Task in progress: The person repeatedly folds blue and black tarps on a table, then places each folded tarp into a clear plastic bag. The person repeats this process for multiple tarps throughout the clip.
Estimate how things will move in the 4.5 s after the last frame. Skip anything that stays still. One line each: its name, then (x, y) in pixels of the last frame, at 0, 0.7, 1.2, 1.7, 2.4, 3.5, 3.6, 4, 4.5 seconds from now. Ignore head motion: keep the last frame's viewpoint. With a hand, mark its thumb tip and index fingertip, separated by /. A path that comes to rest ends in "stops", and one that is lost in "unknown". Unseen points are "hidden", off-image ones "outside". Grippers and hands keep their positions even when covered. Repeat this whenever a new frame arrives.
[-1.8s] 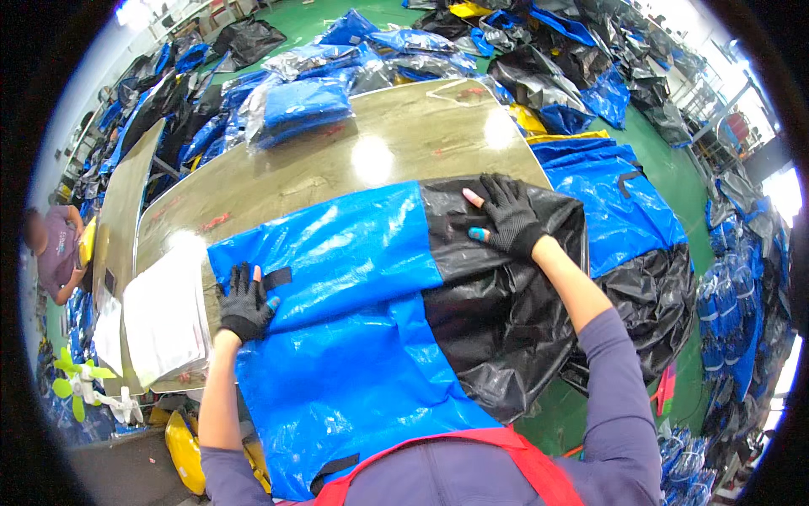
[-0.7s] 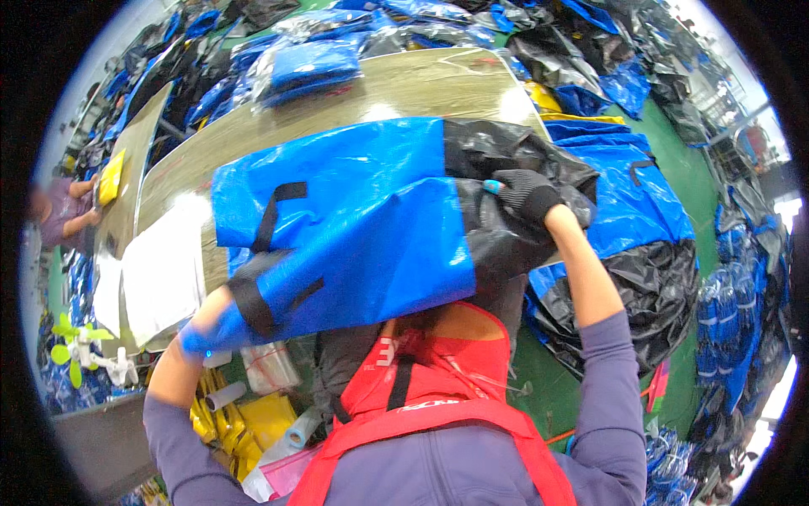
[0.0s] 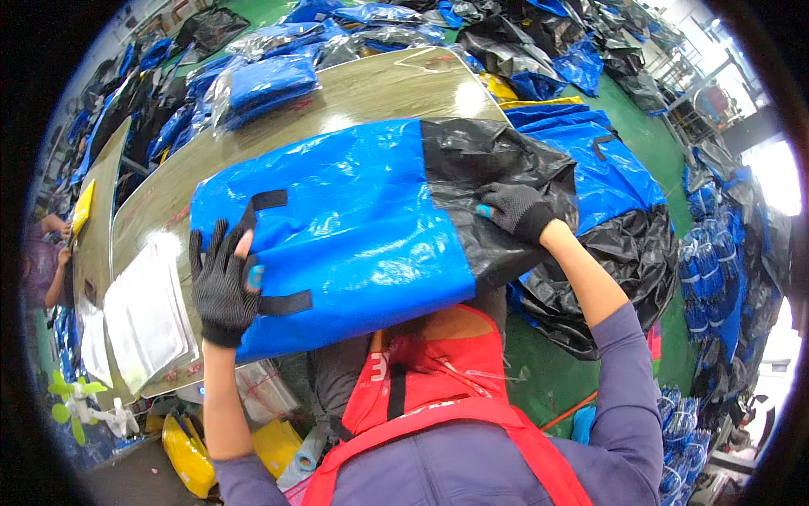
blue and black tarp: (386, 228) (403, 233) (402, 244) (375, 252) (413, 241) (377, 257) (376, 252) (362, 262) (361, 266)
left hand: (253, 270)/(238, 240) (396, 260)/(395, 209) (418, 321)/(445, 299) (202, 308)/(207, 300) (256, 265)/(246, 251) (423, 335)/(427, 294) (406, 300)/(396, 251) (372, 275)/(367, 233) (328, 265)/(313, 232)
right hand: (481, 209)/(483, 205) (499, 183)/(517, 140) (477, 186)/(492, 182) (467, 174)/(486, 175) (467, 182)/(477, 180) (408, 287)/(386, 227) (405, 297)/(385, 227) (388, 313)/(361, 252) (414, 279)/(390, 232)

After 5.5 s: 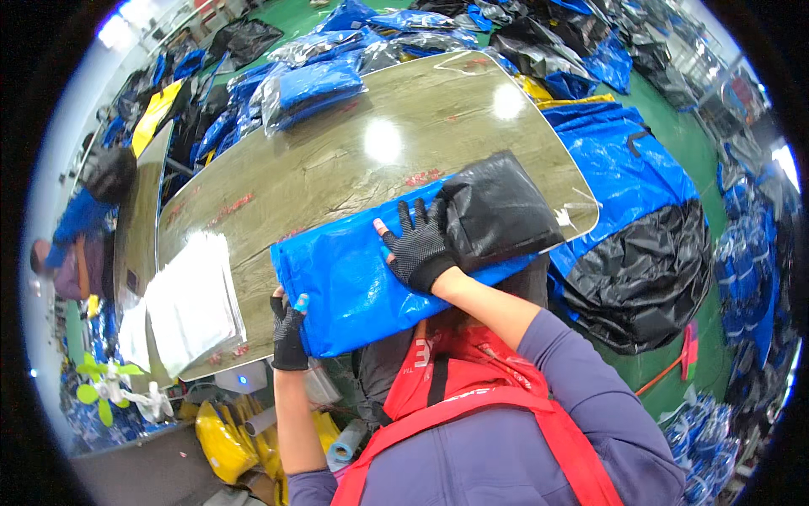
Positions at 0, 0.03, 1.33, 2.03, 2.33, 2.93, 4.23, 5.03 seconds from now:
blue and black tarp: (411, 253) (413, 254) (484, 247) (409, 238) (428, 229) (430, 230) (407, 335) (423, 340)
clear plastic bag: hidden hidden hidden (186, 307) (193, 305) (282, 255) (386, 205) (379, 220)
left hand: (303, 301)/(293, 286) (299, 304)/(292, 287) (476, 170)/(472, 153) (379, 285)/(368, 266) (209, 297)/(202, 296) (313, 260)/(307, 259) (368, 300)/(351, 275) (368, 316)/(343, 289)
right hand: (385, 257)/(378, 225) (383, 261)/(375, 230) (512, 277)/(521, 248) (458, 241)/(452, 223) (479, 234)/(473, 224) (493, 235)/(481, 219) (446, 284)/(459, 279) (462, 269)/(461, 266)

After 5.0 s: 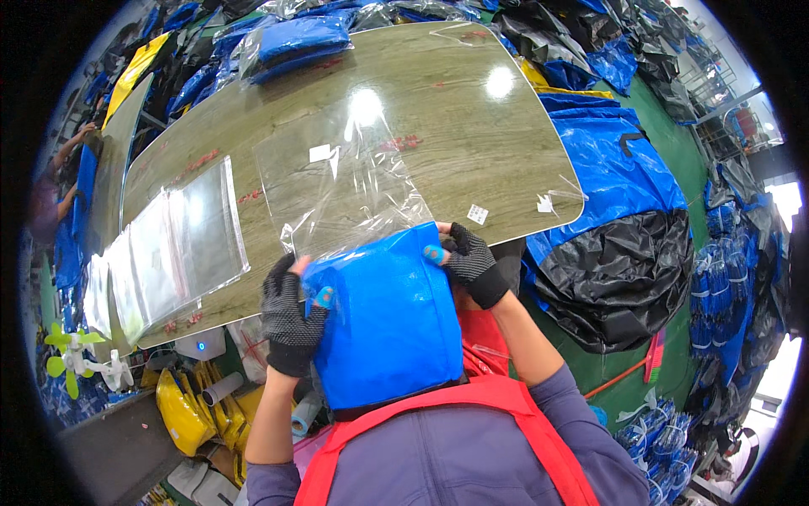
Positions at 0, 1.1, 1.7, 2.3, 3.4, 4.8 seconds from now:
blue and black tarp: (383, 319) (396, 314) (389, 315) (394, 314) (405, 312) (406, 294)
clear plastic bag: (344, 183) (350, 174) (371, 176) (375, 196) (394, 227) (399, 238)
left hand: (325, 289)/(301, 258) (373, 258)/(373, 243) (322, 278)/(308, 258) (334, 316)/(337, 300) (346, 329)/(346, 317) (382, 258)/(381, 242)
right hand: (432, 246)/(431, 242) (449, 265)/(448, 243) (452, 278)/(449, 251) (451, 279)/(444, 275) (450, 328)/(448, 305) (437, 352)/(431, 305)

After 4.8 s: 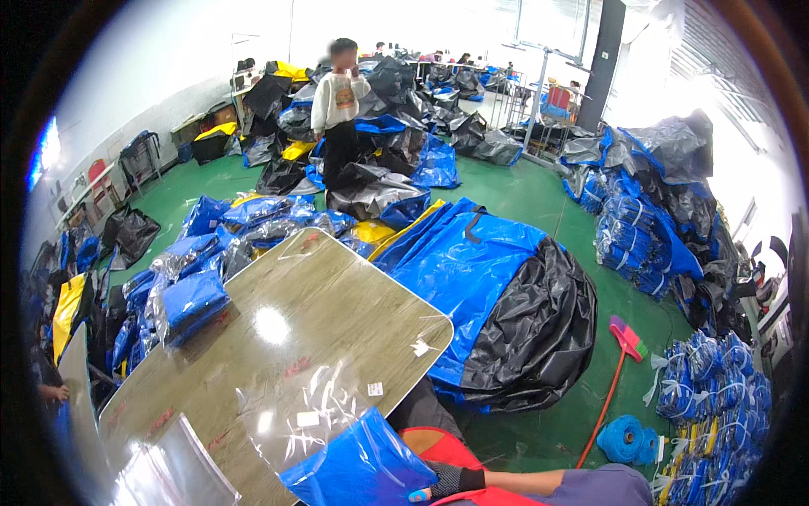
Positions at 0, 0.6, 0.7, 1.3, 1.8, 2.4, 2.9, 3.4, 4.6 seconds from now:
blue and black tarp: (360, 468) (355, 477) (353, 476) (367, 473) (369, 489) (373, 489) (377, 486) (380, 485) (359, 486)
clear plastic bag: (322, 436) (308, 442) (315, 438) (337, 445) (346, 468) (362, 475) (371, 480) (386, 488) (354, 483)
left hand: (327, 453)/(322, 442) (324, 459)/(316, 447) (323, 462)/(316, 449) (316, 479)/(309, 464) outside/(325, 497) outside/(315, 505) outside/(329, 492) outside/(316, 490) (271, 476)/(284, 478)
right hand: (408, 493)/(387, 466) (395, 482)/(379, 456) (404, 493)/(381, 469) (403, 462)/(390, 450) (401, 487)/(386, 468) (387, 463)/(388, 452) (391, 471)/(382, 452) (357, 391)/(342, 402) (349, 419)/(353, 422)

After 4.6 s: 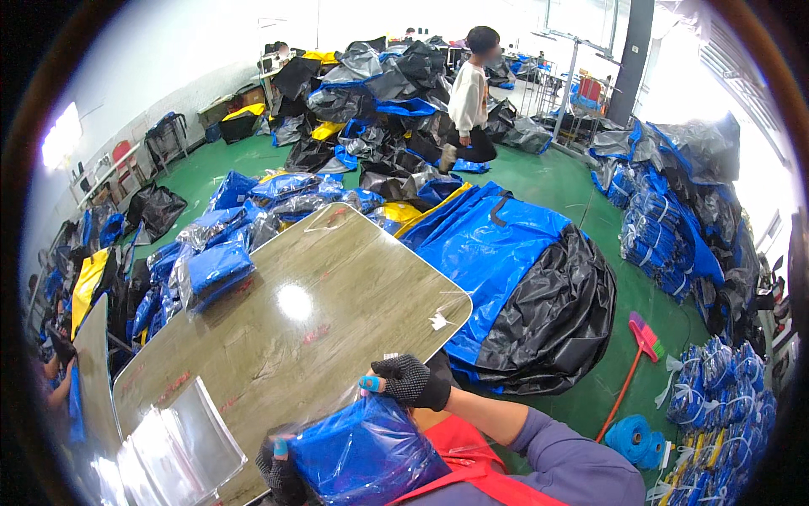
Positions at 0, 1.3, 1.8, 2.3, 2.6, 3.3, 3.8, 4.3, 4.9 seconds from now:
blue and black tarp: (364, 453) (347, 453) (345, 448) (359, 453) (357, 453) (348, 447) (343, 452) (343, 447) (293, 367)
clear plastic bag: (360, 449) (331, 429) (339, 433) (348, 438) (348, 441) (338, 435) (335, 442) (341, 445) (288, 362)
thin adhesive backing strip: hidden hidden hidden hidden hidden (265, 394) (321, 292) (323, 364) hidden
left hand: (279, 437)/(292, 440) (301, 415)/(285, 382) (255, 410)/(226, 403) (275, 415)/(287, 419) (271, 411)/(282, 407) (258, 395)/(261, 385) (237, 401)/(251, 399) (249, 461)/(255, 455) (217, 370)/(220, 358)
right hand: (362, 383)/(366, 388) (338, 469)/(301, 369) (341, 370)/(336, 369) (336, 362)/(344, 371) (339, 376)/(357, 376) (267, 393)/(265, 384) (337, 337)/(325, 329) (405, 403)/(391, 400) (460, 364)/(460, 358)

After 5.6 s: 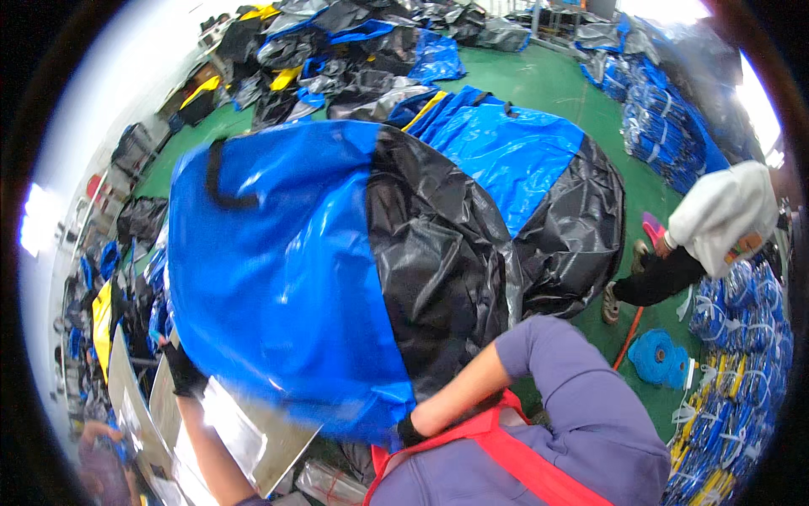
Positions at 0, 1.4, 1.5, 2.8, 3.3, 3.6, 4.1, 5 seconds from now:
blue and black tarp: (348, 272) (305, 331) (303, 329) (322, 331) (323, 356) (323, 373) (331, 333) (332, 379)
left hand: (166, 335)/(193, 319) (347, 339)/(330, 310) (343, 338)/(325, 309) (382, 317)/(368, 290) (334, 487)/(304, 491) outside (348, 292)/(334, 263) (261, 414)/(229, 390)
right hand: (390, 461)/(378, 453) (300, 176)/(303, 165) (297, 170)/(302, 161) (352, 213)/(340, 194) unknown

